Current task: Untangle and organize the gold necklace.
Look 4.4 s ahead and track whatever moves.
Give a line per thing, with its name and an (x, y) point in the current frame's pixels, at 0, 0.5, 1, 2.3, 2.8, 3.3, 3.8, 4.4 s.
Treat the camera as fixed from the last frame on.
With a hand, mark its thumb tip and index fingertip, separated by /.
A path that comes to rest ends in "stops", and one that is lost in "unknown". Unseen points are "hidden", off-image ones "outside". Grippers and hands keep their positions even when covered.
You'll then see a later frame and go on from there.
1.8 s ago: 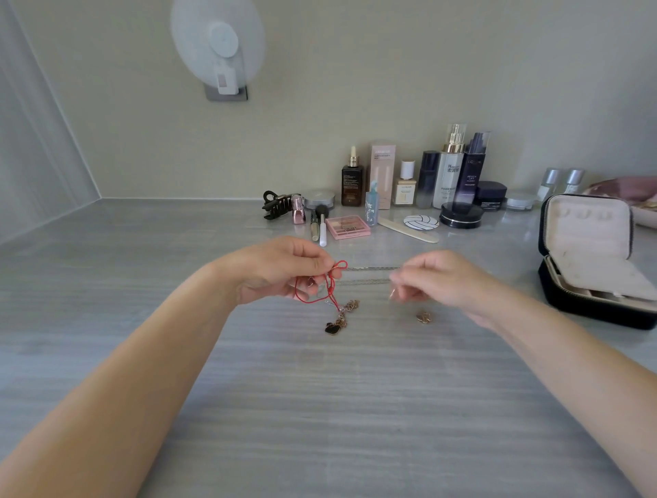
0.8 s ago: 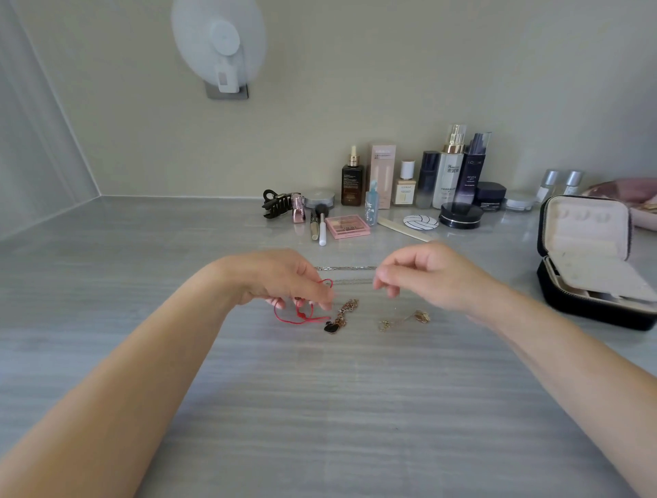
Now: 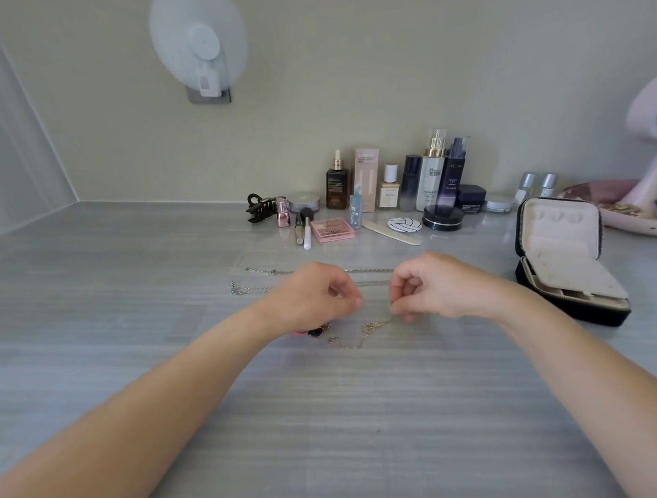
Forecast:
thin gold necklace with gold pendant: (372, 327) (372, 305) (371, 302) (366, 301) (385, 255) (390, 245) (391, 221) (390, 242)
left hand: (364, 299)/(361, 300) (377, 276)/(377, 285) (367, 261)/(378, 278) (376, 267)/(379, 276) (360, 258)/(359, 273) (373, 260)/(368, 271) (341, 233)/(344, 249) (311, 241)/(315, 249)
right hand: (386, 314)/(392, 308) (377, 269)/(377, 271) (375, 265)/(373, 262) (364, 256)/(364, 258) (385, 232)/(387, 238) (395, 220)/(400, 223) (430, 213)/(429, 211) (447, 236)/(451, 237)

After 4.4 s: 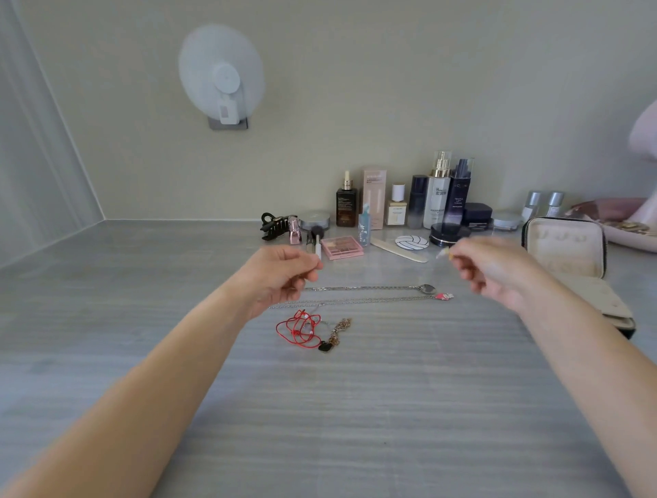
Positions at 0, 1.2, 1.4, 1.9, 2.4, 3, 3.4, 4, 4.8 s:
thin gold necklace with gold pendant: (395, 262) (397, 305) (362, 311) stops
rose gold necklace with black swan pendant: (334, 338) (334, 338) (334, 338) (335, 336) (341, 323) (342, 320) (352, 308) (335, 291) (388, 300)
left hand: (320, 261)/(324, 268) (327, 291)/(326, 293) (322, 296)/(321, 297) (333, 348)/(328, 343) (348, 287)/(339, 290) (354, 282)/(357, 301) (346, 277)/(344, 294) (320, 249)/(316, 272) (367, 328)/(365, 317)
right hand: (449, 256)/(453, 257) (471, 297)/(485, 305) (427, 287)/(434, 296) (364, 317)/(368, 324) (335, 306)/(336, 296) (352, 276)/(345, 281) (367, 273)/(365, 275) (387, 234)/(379, 238) (382, 208)/(378, 213)

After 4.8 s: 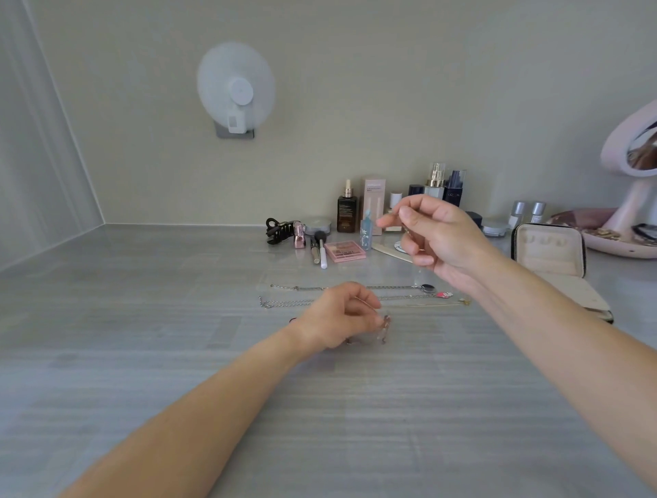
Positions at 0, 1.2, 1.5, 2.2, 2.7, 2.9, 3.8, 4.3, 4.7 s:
rose gold necklace with black swan pendant: (402, 293) (383, 330) (380, 330) (381, 330) (395, 327) (388, 332) (393, 331) (405, 336) (404, 340)
left hand: (380, 321)/(379, 310) (374, 304)/(381, 298) (381, 305)/(378, 305) (374, 295)/(373, 299) (363, 289)/(366, 286) (388, 301)/(383, 304) (366, 278)/(370, 294) (367, 280)/(365, 297) (376, 300)/(377, 305)
right hand: (396, 210)/(394, 214) (381, 309)/(381, 311) (389, 294)/(387, 301) (374, 302)/(380, 306) (388, 281)/(388, 296) (379, 288)/(380, 300) (376, 284)/(381, 298) (411, 253)/(405, 263) (419, 265)/(416, 277)

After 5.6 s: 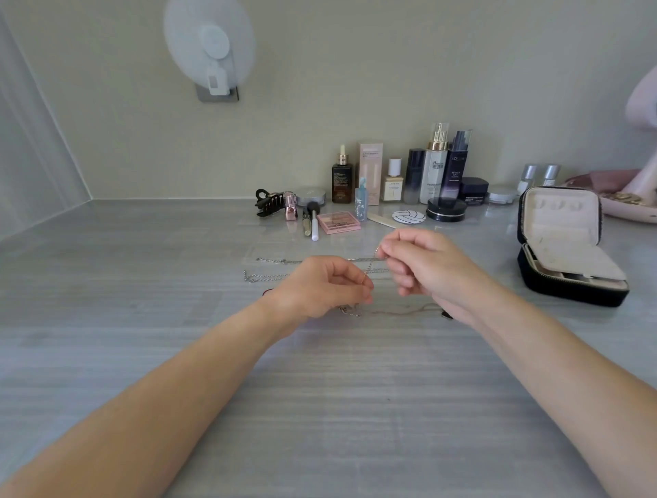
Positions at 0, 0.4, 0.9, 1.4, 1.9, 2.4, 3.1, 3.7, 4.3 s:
rose gold necklace with black swan pendant: (395, 308) (398, 302) (397, 307) (400, 301) (350, 292) (354, 290) (400, 300) (421, 298) (424, 299)
left hand: (370, 295)/(372, 288) (359, 278)/(364, 277) (350, 276)/(355, 263) (322, 263)/(338, 253) (327, 262)/(346, 261) (331, 255)/(344, 248) (358, 276)/(378, 265) (356, 258)/(359, 274) (345, 268)/(347, 275)
right hand: (381, 245)/(377, 259) (391, 234)/(393, 248) (386, 242)/(387, 256) (419, 239)/(423, 244) (365, 295)/(373, 291) (361, 308)/(364, 299) (380, 260)/(366, 271) (422, 230)/(429, 238) (422, 229)/(424, 237)

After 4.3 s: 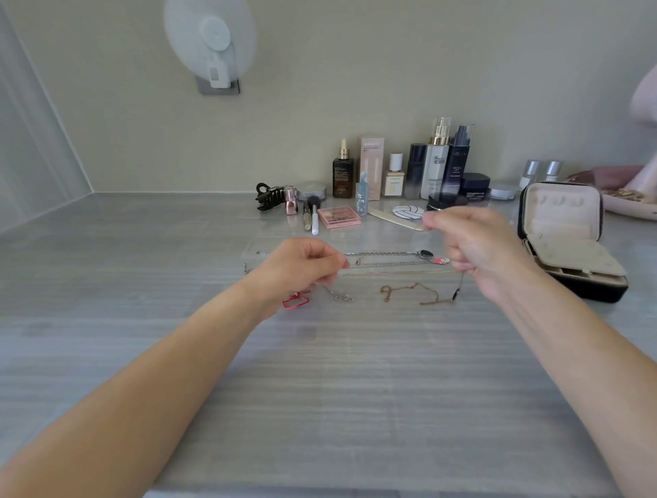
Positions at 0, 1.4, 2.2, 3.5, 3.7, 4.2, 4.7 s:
rose gold necklace with black swan pendant: (421, 291) hidden (395, 298) (395, 298) (395, 298) (408, 295) (379, 302)
thin silver necklace: (339, 294) (327, 294) (356, 292) (327, 277) (325, 279) (321, 284) (317, 288)
left hand: (344, 261)/(346, 269) (333, 261)/(348, 258) (347, 284)/(360, 282) (347, 247)/(348, 250) (349, 247)/(347, 254) (342, 273)/(343, 275) (325, 260)/(325, 265)
right hand: (422, 223)/(423, 231) (367, 288)/(376, 291) (355, 272)/(358, 276) (365, 253)/(369, 259) (369, 251)/(373, 259) (390, 224)/(387, 237) (355, 283)/(359, 287)

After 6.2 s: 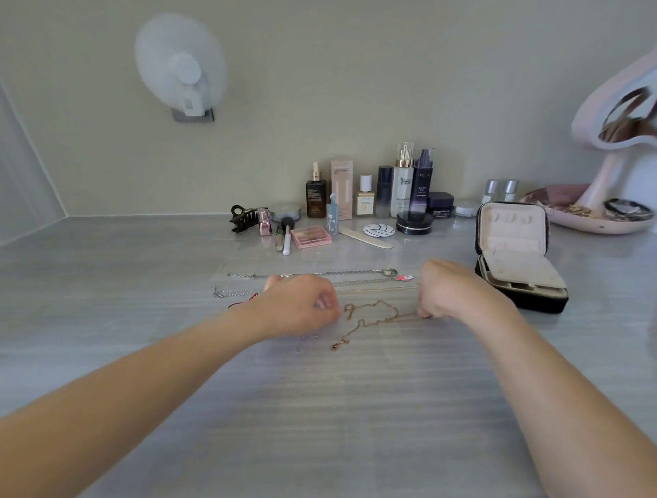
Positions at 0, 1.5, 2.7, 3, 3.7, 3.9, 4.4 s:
rose gold necklace with black swan pendant: (378, 316) (373, 250) (413, 303) stops
thin silver necklace: hidden (290, 326) (290, 326) (290, 326) (293, 334) (293, 333) (308, 318)
left hand: (343, 306)/(338, 310) (346, 222)/(350, 233) (327, 277)/(324, 281) (282, 308)/(278, 305) (293, 319)/(278, 316) (283, 324)/(273, 324) (315, 290)/(317, 283)
right hand: (429, 309)/(432, 301) (433, 257)/(435, 253) (333, 312)/(331, 308) (317, 316)/(311, 313) (320, 310)/(320, 307) (320, 312)/(319, 308) (312, 297)/(313, 289)

